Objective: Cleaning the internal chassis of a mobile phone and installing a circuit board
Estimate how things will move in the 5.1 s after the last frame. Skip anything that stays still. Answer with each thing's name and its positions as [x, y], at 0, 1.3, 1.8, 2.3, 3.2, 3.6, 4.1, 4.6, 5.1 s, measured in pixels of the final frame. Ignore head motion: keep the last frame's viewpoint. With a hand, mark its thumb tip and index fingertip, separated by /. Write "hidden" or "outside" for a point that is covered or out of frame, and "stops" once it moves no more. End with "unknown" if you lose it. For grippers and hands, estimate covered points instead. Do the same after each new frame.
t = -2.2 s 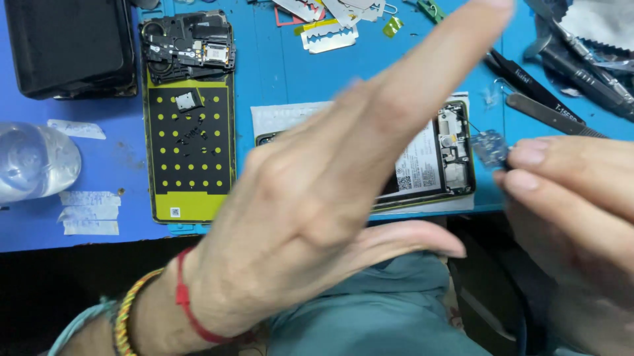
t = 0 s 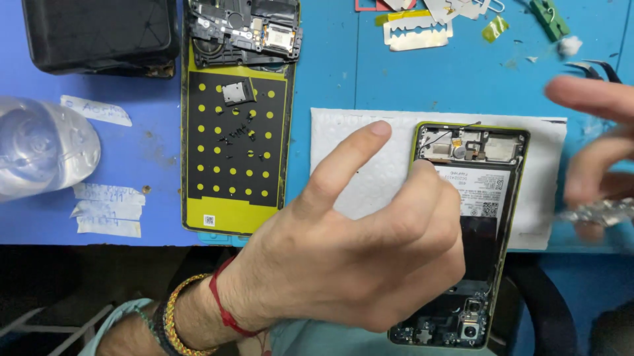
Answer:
open phone chassis with yellow-green rim: [456, 235] [459, 234] [453, 232] [450, 233] [453, 230] [447, 228] [446, 230] [447, 231] [436, 223]
small blue circuit board: [604, 212] [557, 165] [530, 145] [542, 136] [466, 141] [468, 145] [464, 146] [460, 146] [468, 146]
left hand: [435, 240]/[432, 218] [455, 196]/[470, 171] [443, 208]/[467, 164] [442, 190]/[451, 160] [438, 194]/[457, 163] [432, 188]/[452, 160] [430, 197]/[451, 162] [434, 198]/[454, 162] [423, 188]/[441, 163]
right hand: [575, 233]/[538, 86] [571, 179]/[576, 147] [578, 144]/[568, 149] [589, 153]/[590, 145] [521, 186]/[508, 145] [515, 192]/[508, 160] [501, 191]/[494, 159] [512, 197]/[479, 160] [505, 187]/[499, 139]

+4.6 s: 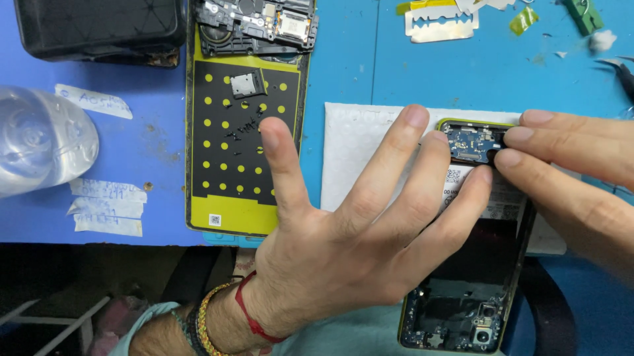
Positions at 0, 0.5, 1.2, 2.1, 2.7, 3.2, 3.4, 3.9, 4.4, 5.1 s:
open phone chassis with yellow-green rim: [474, 236] [463, 229] [460, 229] [467, 232] stops
small blue circuit board: [480, 144] [475, 144] [484, 143] [485, 142] [485, 140] [483, 140] [483, 140] [477, 138] [470, 139] [466, 139]
left hand: [460, 201]/[482, 163] [449, 191]/[468, 163] [453, 185]/[470, 162] [457, 200]/[467, 162] [457, 192]/[469, 156] [457, 187]/[471, 153] [459, 182]/[470, 153] [455, 189]/[471, 154] [451, 187]/[465, 152] [450, 178]/[467, 152]
right hand: [533, 199]/[501, 160] [522, 187]/[517, 137] [540, 171]/[538, 131] [531, 182]/[532, 154] [531, 181]/[535, 155] [528, 177]/[534, 150] [531, 177]/[535, 151] [516, 176]/[523, 143] [505, 174]/[491, 147] [512, 181]/[486, 146]

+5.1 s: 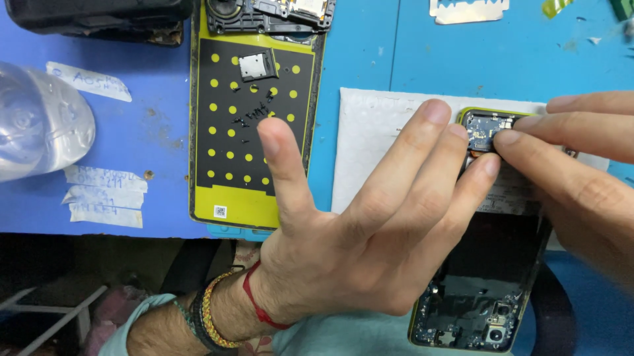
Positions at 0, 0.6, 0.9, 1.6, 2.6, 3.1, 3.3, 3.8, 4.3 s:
open phone chassis with yellow-green rim: [490, 230] [490, 230] [489, 230] [489, 229] [496, 229] [500, 226] [505, 225] stops
left hand: [471, 175]/[491, 147] [469, 178]/[488, 146] [472, 177]/[490, 149] [470, 183]/[490, 151] [474, 192]/[489, 154] [477, 192]/[491, 151] [486, 173]/[490, 151] [485, 180]/[497, 147] [481, 191]/[494, 150]
right hand: [529, 178]/[503, 141] [515, 169]/[504, 131] [525, 160]/[512, 122] [520, 160]/[511, 122] [516, 138]/[528, 80] [519, 141]/[517, 83] unknown

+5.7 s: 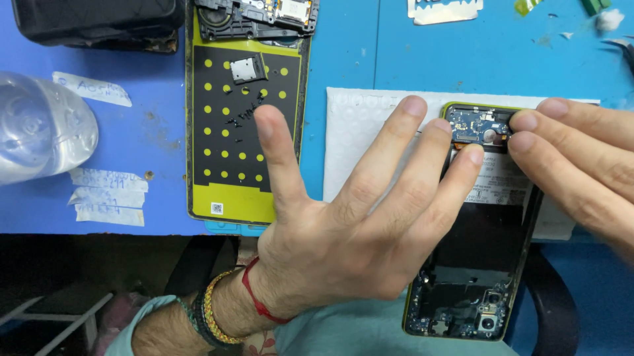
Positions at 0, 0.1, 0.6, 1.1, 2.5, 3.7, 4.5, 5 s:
open phone chassis with yellow-green rim: [479, 222] [479, 222] [476, 222] [476, 224] [479, 222] [486, 223] [496, 221] [491, 221]
small blue circuit board: [479, 126] [477, 126] [476, 126] [475, 127] [478, 127] [485, 125] [496, 122] [494, 122]
left hand: [459, 191]/[473, 147] [457, 197]/[473, 149] [462, 183]/[471, 147] [454, 197]/[470, 149] [471, 178]/[475, 149] [474, 178]/[480, 156] [462, 188]/[478, 142] [458, 184]/[470, 131]
right hand: [550, 187]/[515, 145] [547, 188]/[514, 144] [551, 183]/[522, 141] [554, 188]/[519, 142] [556, 192]/[525, 148] [551, 172]/[534, 133] [545, 164]/[533, 134] [546, 164]/[544, 129]

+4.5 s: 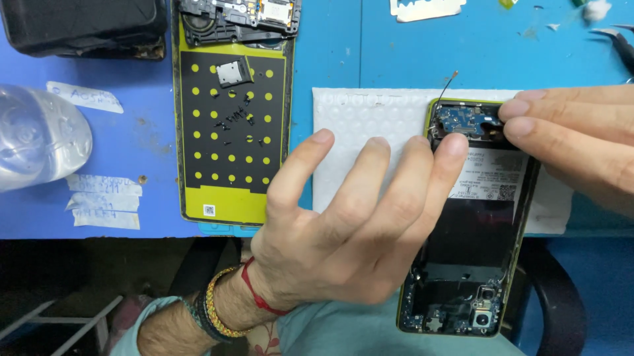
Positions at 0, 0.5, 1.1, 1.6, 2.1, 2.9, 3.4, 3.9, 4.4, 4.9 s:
left hand: [439, 186]/[455, 140] [437, 182]/[447, 130] [437, 186]/[447, 124] [437, 190]/[451, 126] [444, 167]/[448, 131] [431, 202]/[448, 142] [449, 186]/[468, 135] [470, 156]/[489, 114] [481, 147]/[500, 111] [487, 130]/[502, 99]
right hand: [535, 159]/[521, 129] [538, 159]/[532, 123] [545, 165]/[517, 132] [530, 196]/[500, 135] [522, 208]/[502, 140] [504, 208]/[482, 134] [512, 209]/[485, 134] [505, 207]/[483, 136] [503, 208]/[491, 138] [511, 218]/[479, 149]

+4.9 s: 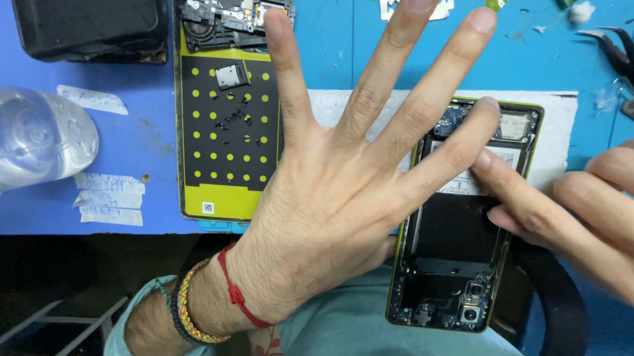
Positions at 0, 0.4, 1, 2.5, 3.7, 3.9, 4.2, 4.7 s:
small blue circuit board: [462, 121] [456, 122] [481, 125] [466, 118] [470, 117] stops
left hand: [475, 125]/[489, 94] [467, 125]/[480, 100] [457, 120]/[464, 100] [432, 194]/[445, 137] [418, 179]/[431, 129] [418, 177]/[432, 124] [428, 183]/[441, 132] [434, 181]/[447, 133]
right hand: [507, 214]/[475, 146] [546, 175]/[526, 112] [517, 167]/[499, 115] [519, 145]/[507, 102] [530, 135]/[508, 106] [530, 139]/[514, 104] [531, 137]/[521, 106] [518, 145]/[516, 109]

